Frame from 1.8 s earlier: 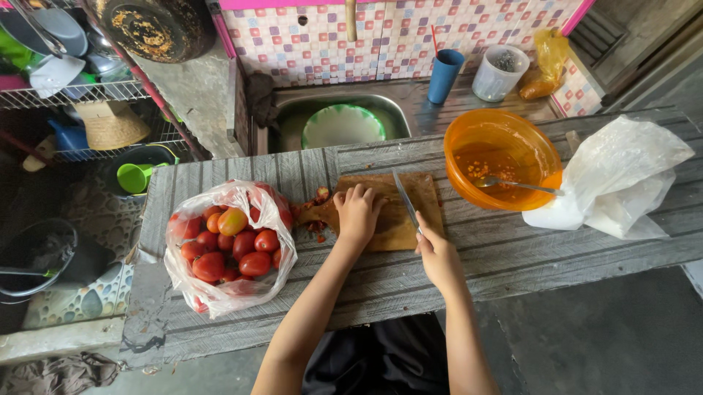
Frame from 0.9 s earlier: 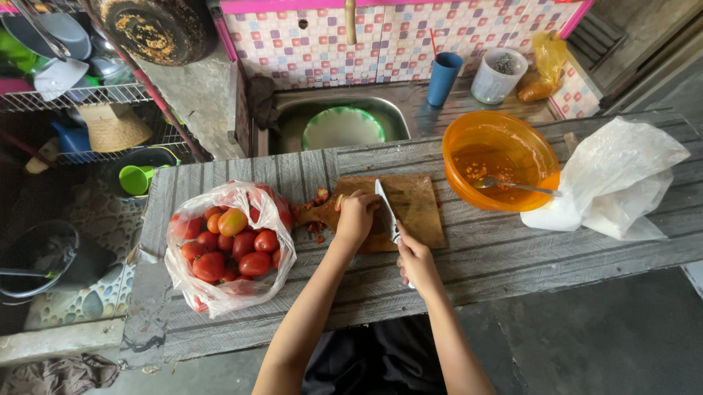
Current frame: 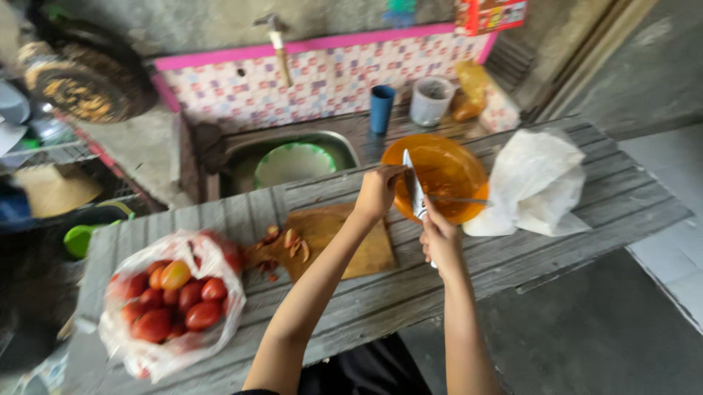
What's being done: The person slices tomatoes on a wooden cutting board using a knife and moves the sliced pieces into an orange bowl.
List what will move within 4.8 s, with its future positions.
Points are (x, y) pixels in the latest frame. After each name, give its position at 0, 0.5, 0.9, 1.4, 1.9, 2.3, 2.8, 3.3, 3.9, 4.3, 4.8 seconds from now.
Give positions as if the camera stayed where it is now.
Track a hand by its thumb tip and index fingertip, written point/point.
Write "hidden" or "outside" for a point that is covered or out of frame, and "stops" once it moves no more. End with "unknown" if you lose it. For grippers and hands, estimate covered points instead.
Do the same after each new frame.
kitchen knife: (415, 189) (471, 169) (472, 173) (379, 188) (328, 216) (330, 215) (346, 210) (356, 226) (358, 228) (349, 241) (350, 234)
small tomato slices: (297, 245) (297, 245) (297, 245) (297, 245) (297, 245) (300, 244) (299, 240) (298, 236) (296, 235) stops
left hand: (395, 176)/(405, 166) (459, 195)/(466, 154) (452, 187)/(457, 156) (354, 209)/(350, 201) (280, 249)/(278, 242) (296, 250)/(295, 234) (318, 244)/(322, 229) (334, 232)/(339, 226) (330, 233)/(335, 218) (327, 232)/(322, 229) (334, 233)/(327, 230)
right hand: (424, 216)/(424, 198) (472, 206)/(477, 179) (473, 208)/(479, 185) (388, 218)/(391, 207) (337, 239)/(351, 251) (339, 237)/(347, 251) (351, 236)/(352, 245) (364, 255)/(368, 245) (365, 256)/(371, 246) (358, 265)/(361, 256) (361, 263)/(364, 247)

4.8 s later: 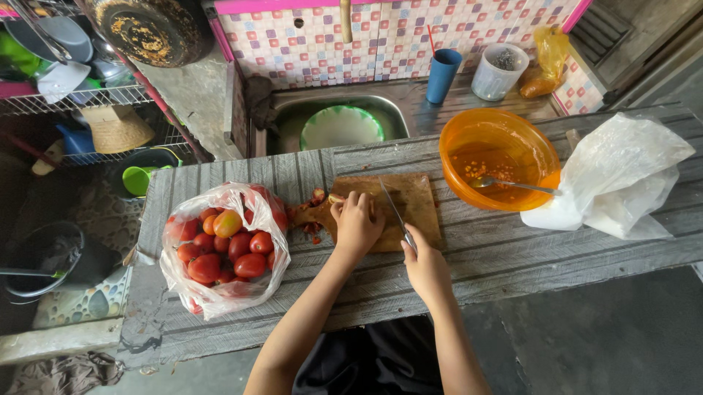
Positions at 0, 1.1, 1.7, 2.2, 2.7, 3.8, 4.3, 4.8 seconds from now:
kitchen knife: (395, 212) (394, 207) (391, 208) (386, 199) (387, 208) (382, 205) (381, 198) (385, 204)
right hand: (403, 243)/(408, 227) (400, 245)/(402, 217) (398, 249)/(399, 222) (392, 230)/(391, 203) (394, 247)/(396, 219) (390, 245)/(391, 216) (387, 231)/(385, 201) (390, 240)/(392, 212)

